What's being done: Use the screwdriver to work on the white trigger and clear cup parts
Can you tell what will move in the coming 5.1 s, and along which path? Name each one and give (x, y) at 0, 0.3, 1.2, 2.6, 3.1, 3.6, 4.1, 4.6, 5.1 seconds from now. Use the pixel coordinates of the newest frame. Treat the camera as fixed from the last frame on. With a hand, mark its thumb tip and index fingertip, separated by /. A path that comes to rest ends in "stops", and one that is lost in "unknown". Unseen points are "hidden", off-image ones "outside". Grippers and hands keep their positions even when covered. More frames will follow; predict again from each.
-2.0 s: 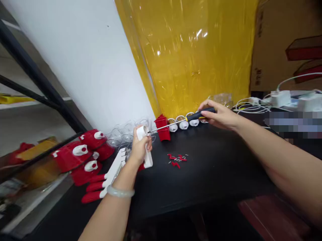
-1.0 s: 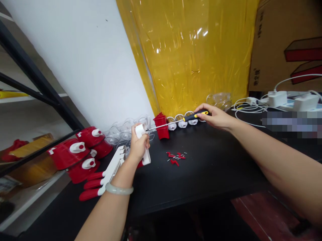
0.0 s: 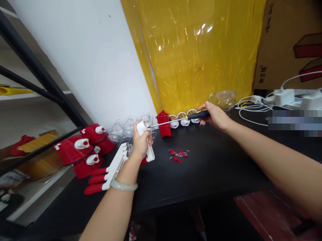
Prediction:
black and yellow screwdriver: (183, 118) (184, 118) (183, 119) (187, 116) (195, 115) (194, 112) (189, 115) (188, 116) (188, 118)
left hand: (152, 134)/(143, 124) (153, 136)/(146, 124) (153, 135)/(146, 123) (155, 134)/(144, 124) (159, 137)/(147, 129) (160, 137)/(148, 128) (154, 134)/(143, 125) (153, 135)/(145, 123) (153, 135)/(146, 123)
right hand: (203, 103)/(200, 112) (200, 105)/(202, 106) (198, 112)/(199, 110) (208, 98)/(209, 111) (211, 95)/(218, 105) (215, 101)/(215, 98) (208, 102)/(211, 106) (206, 112)/(204, 106) (203, 105)/(212, 113)

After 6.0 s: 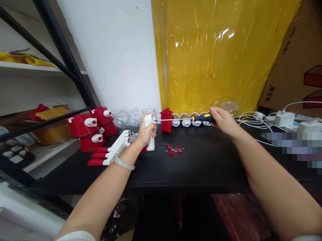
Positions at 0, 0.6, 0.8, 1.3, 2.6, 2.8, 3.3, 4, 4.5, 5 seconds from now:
black and yellow screwdriver: (189, 119) (190, 116) (190, 118) (190, 119) (187, 119) (186, 120) (185, 124) (185, 124) (186, 124) (188, 125)
left hand: (156, 128)/(151, 116) (156, 129)/(152, 116) (156, 128)/(152, 116) (156, 129)/(153, 117) (155, 129)/(151, 117) (155, 128)/(151, 117) (155, 130)/(153, 119) (154, 131)/(153, 123) (156, 133)/(155, 124) (157, 134)/(156, 125)
right hand: (208, 108)/(207, 117) (209, 116)/(213, 107) (214, 108)/(212, 108) (206, 112)/(209, 111) (204, 115)/(208, 113) (205, 111)/(205, 116) (198, 116)/(202, 123) (199, 118)/(200, 119) (200, 118)/(202, 120) (205, 111)/(203, 121)

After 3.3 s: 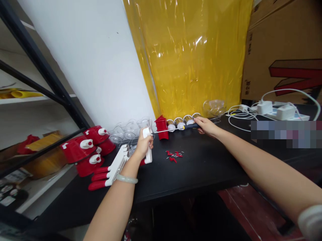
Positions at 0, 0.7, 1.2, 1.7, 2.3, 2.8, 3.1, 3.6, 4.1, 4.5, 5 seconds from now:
left hand: (153, 139)/(149, 129) (152, 140)/(149, 132) (154, 142)/(151, 133) stops
right hand: (190, 118)/(196, 124) (192, 120)/(193, 121) (193, 120)/(195, 122) (196, 113)/(196, 122) (195, 120)/(198, 117) (195, 115)/(196, 122) (194, 118)/(197, 119) (197, 113)/(197, 119) (194, 121)/(198, 117) (195, 116)/(197, 121) (199, 111)/(197, 118)

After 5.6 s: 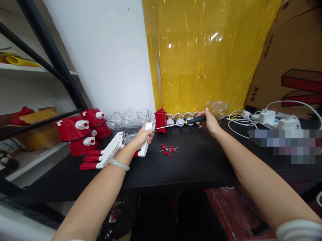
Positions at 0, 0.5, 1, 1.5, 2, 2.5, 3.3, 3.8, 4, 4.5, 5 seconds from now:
right hand: (202, 108)/(200, 116) (199, 112)/(199, 116) (198, 116)/(200, 113) (199, 117)/(201, 113) (198, 118)/(201, 114) (199, 115)/(202, 114) (199, 113)/(202, 114) (201, 114)/(201, 114) (199, 112)/(200, 117) (198, 111)/(199, 118) (198, 114)/(201, 116)

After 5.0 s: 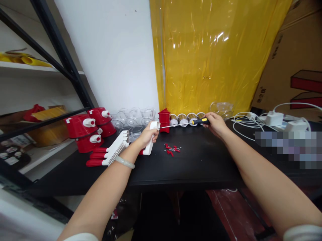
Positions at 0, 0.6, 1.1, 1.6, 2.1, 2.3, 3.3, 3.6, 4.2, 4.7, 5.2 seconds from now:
black and yellow screwdriver: (188, 123) (187, 121) (187, 122) (187, 122) (190, 121) (190, 119) (196, 125) (196, 123) (189, 119) stops
white crank handle with red grip: (150, 140) (149, 138) (149, 138) (149, 138) (151, 139) (151, 139) (154, 146) (153, 145) (153, 129) (151, 126) (151, 126)
left hand: (158, 134)/(157, 125) (157, 133)/(156, 123) (157, 132)/(156, 123) (156, 132)/(155, 122) (158, 134)/(158, 123) (158, 134)/(159, 124) (170, 141)/(167, 132) (168, 142)/(166, 133) (161, 123)/(154, 114) (159, 122)/(148, 114) (159, 124)/(146, 117)
right hand: (202, 114)/(205, 117) (201, 116)/(205, 115) (201, 116)/(204, 116) (201, 116)/(205, 116) (202, 111)/(207, 116) (204, 110)/(209, 116) (210, 114)/(214, 115) (211, 113)/(214, 115) (208, 108)/(212, 114) (210, 108)/(213, 113) (213, 106)/(215, 112)

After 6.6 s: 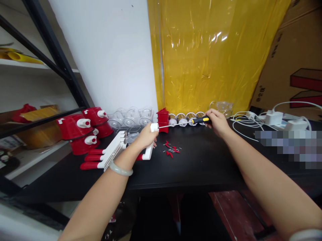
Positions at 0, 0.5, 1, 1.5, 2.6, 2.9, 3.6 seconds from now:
black and yellow screwdriver: (188, 123) (192, 128) (187, 124) (192, 130) (194, 130) (190, 127) (191, 129)
white crank handle with red grip: (150, 144) (157, 139) (150, 141) (157, 137) (159, 138) (155, 141) (156, 136)
right hand: (204, 112)/(205, 117) (204, 123)/(204, 128) (206, 111)/(203, 122) (203, 123)/(204, 127) (201, 121)/(205, 129) (203, 115)/(203, 124) (200, 121)/(202, 129)

